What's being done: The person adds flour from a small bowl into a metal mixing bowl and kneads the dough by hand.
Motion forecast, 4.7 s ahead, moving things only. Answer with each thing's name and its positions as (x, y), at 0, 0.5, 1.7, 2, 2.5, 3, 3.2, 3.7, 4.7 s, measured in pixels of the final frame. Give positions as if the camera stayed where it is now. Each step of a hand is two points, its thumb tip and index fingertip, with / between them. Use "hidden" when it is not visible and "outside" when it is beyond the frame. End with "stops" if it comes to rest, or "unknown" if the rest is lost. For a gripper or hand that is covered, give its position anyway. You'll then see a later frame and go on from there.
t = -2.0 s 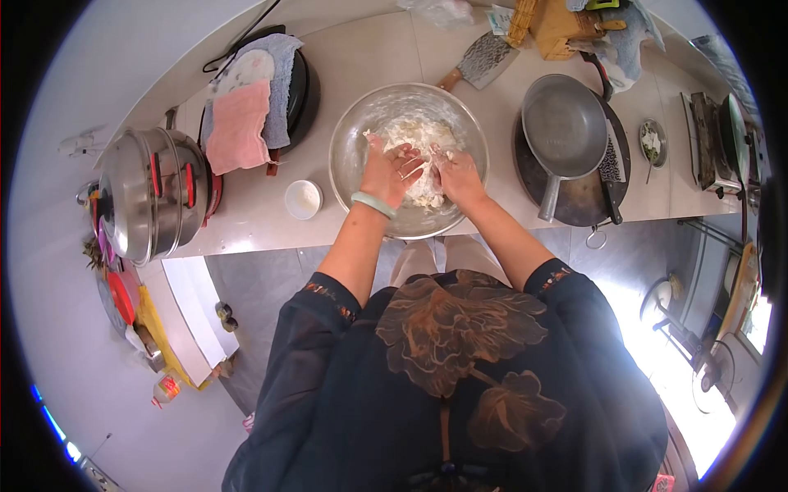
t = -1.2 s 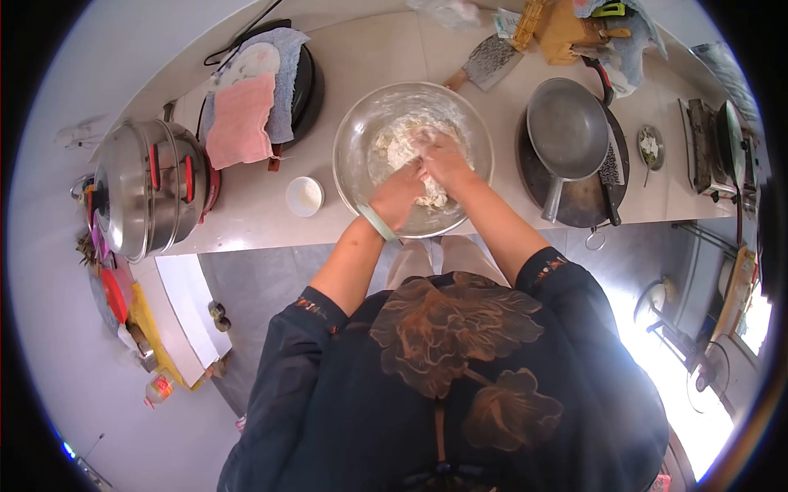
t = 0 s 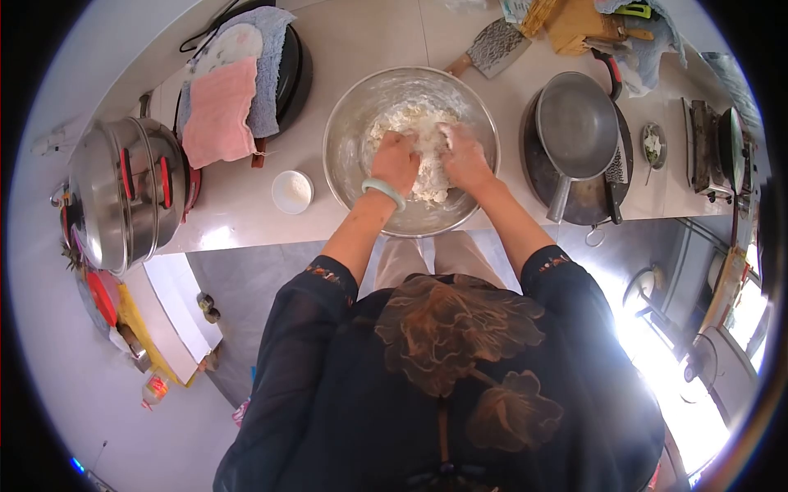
left hand: (414, 155)/(413, 137) (411, 148)/(414, 134) (429, 153)/(422, 140) (413, 134)/(406, 148) (424, 159)/(434, 157) (405, 143)/(409, 149) (430, 152)/(432, 143) (412, 136)/(417, 146) (429, 137)/(422, 141)
right hand: (442, 152)/(438, 129) (419, 149)/(420, 134) (445, 121)/(413, 121) (448, 128)/(419, 121) (465, 117)/(426, 116) (468, 132)/(428, 122) (469, 128)/(428, 120) (467, 135)/(423, 128) (457, 144)/(424, 137)

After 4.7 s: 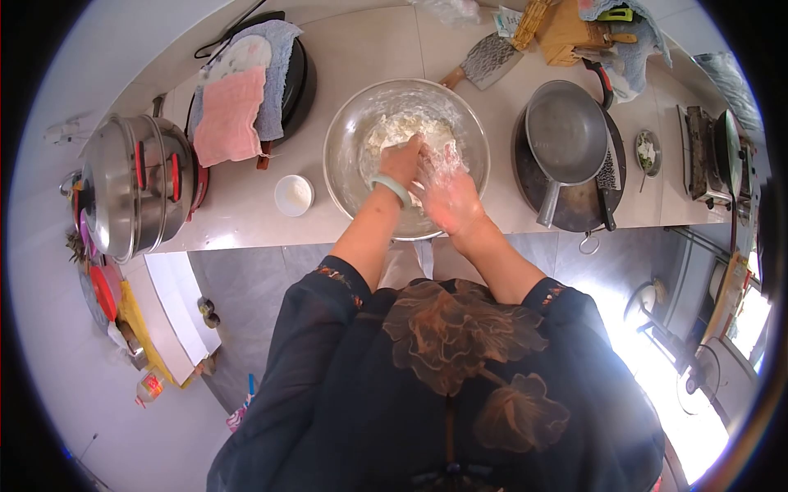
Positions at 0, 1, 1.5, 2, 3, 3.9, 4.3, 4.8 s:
left hand: (422, 144)/(416, 149) (433, 171)/(435, 151) (423, 161)/(422, 142) (403, 142)/(418, 151) (418, 162)/(411, 142) (409, 173)/(429, 162) (404, 168)/(410, 158) (400, 158)/(412, 171)
right hand: (445, 148)/(415, 142) (442, 132)/(405, 139) (434, 129)/(417, 133) (412, 157)/(401, 157) (425, 152)/(418, 142) (399, 138)/(405, 136) (428, 129)/(419, 134) (432, 134)/(424, 136)

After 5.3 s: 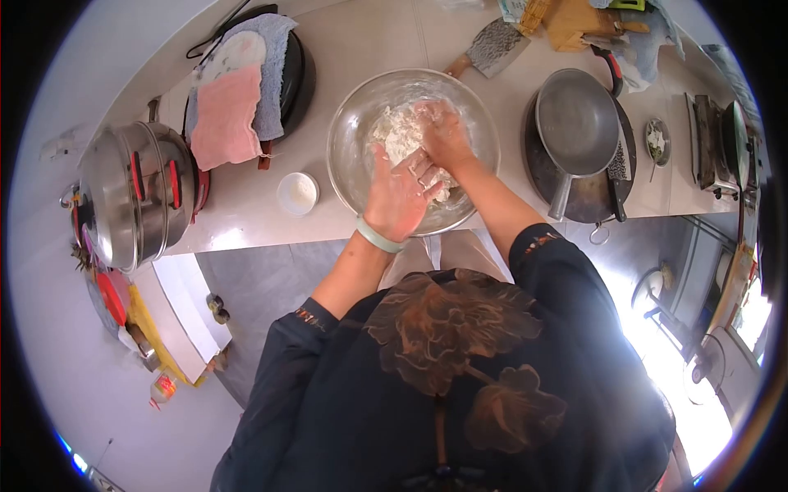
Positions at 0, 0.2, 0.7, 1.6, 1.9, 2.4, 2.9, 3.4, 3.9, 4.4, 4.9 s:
left hand: (373, 145)/(433, 147) (373, 141)/(434, 143) (390, 143)/(439, 146) (430, 160)/(447, 155) (443, 169)/(427, 153) (422, 170)/(398, 135) (420, 186)/(428, 149) (400, 185)/(425, 158) (403, 188)/(428, 166) (405, 196)/(423, 171) (412, 202)/(414, 173)
right hand: (417, 129)/(420, 108) (399, 137)/(399, 128) (396, 142)/(392, 133) (414, 110)/(395, 124) (442, 89)/(425, 100) (424, 161)/(414, 165) (443, 155)/(434, 157) (434, 159)/(434, 170) (432, 142)/(431, 160) (432, 145)/(433, 161) (424, 151)/(420, 158)

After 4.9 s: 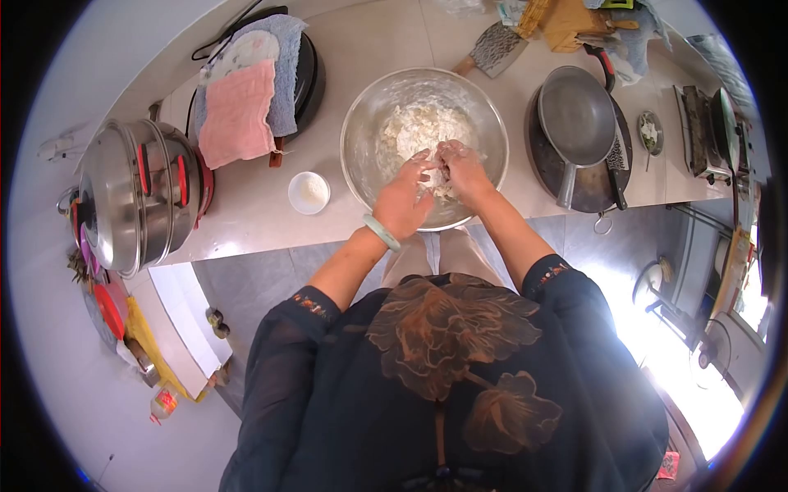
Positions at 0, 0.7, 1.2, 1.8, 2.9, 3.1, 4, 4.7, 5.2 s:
left hand: (431, 193)/(431, 164) (423, 149)/(436, 150) (418, 133)/(425, 138) (467, 154)/(461, 133) (453, 146)/(444, 132) (447, 148)/(433, 130) (417, 134)/(413, 132) (422, 149)/(415, 153) (447, 154)/(425, 138)
right hand: (438, 145)/(433, 153) (454, 138)/(411, 158) (445, 128)/(422, 136) (482, 113)/(438, 120) (435, 115)/(425, 128) (427, 127)/(423, 125) (432, 165)/(436, 143) (447, 188)/(431, 169) (441, 190)/(430, 179)

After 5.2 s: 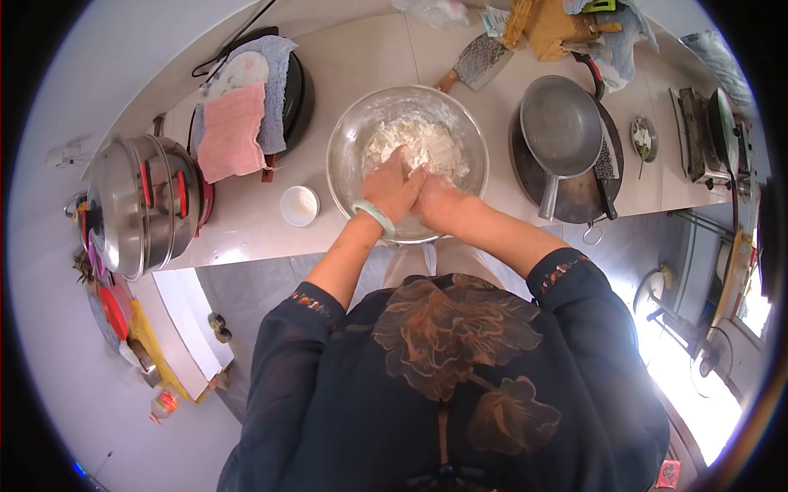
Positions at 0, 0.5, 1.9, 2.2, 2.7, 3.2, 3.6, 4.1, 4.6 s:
left hand: (422, 170)/(403, 155) (405, 157)/(399, 167) (377, 130)/(388, 152) (419, 151)/(418, 160) (404, 135)/(412, 148) (425, 152)/(414, 144) (435, 163)/(436, 160) (422, 142)/(428, 162) (438, 165)/(424, 174)
right hand: (419, 204)/(409, 193) (416, 208)/(397, 191) (421, 200)/(403, 176) (408, 195)/(396, 167) (404, 196)/(388, 169) (415, 194)/(401, 170) (422, 208)/(417, 201) (416, 214)/(414, 202) (431, 217)/(429, 210)

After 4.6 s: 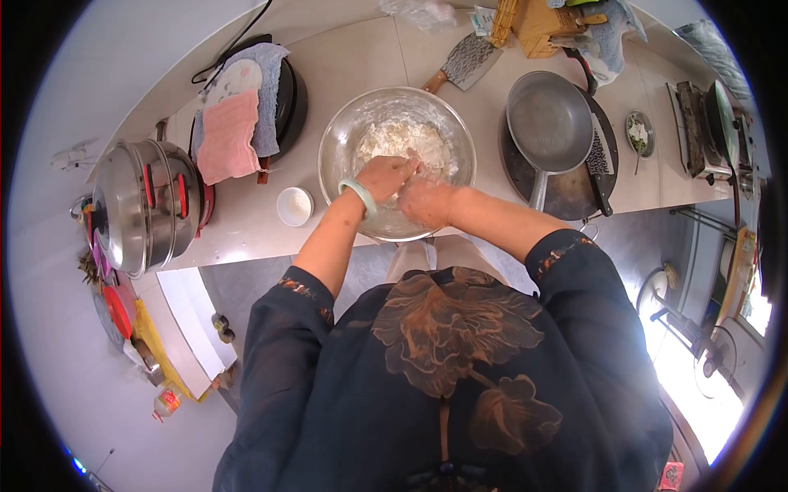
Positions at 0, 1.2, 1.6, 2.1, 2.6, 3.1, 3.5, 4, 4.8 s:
shaggy white dough: (405, 145) (405, 145) (405, 145) (405, 145) (405, 145) (405, 145) (405, 145) (323, 147) (320, 149)
left hand: (421, 163)/(411, 173) (384, 173)/(387, 161) (368, 159)/(383, 161) (376, 162)/(398, 155) (373, 157)/(403, 157) (335, 198)/(332, 184) (341, 200)/(344, 179) (333, 177)/(315, 151) (327, 179)/(314, 152)
right hand: (417, 215)/(416, 208) (426, 161)/(430, 144) (420, 149)/(425, 133) (353, 164)/(351, 148) (393, 147)/(389, 138) (420, 138)/(430, 129) (423, 139)/(434, 129) (388, 162)/(411, 136) (396, 149)/(399, 139)

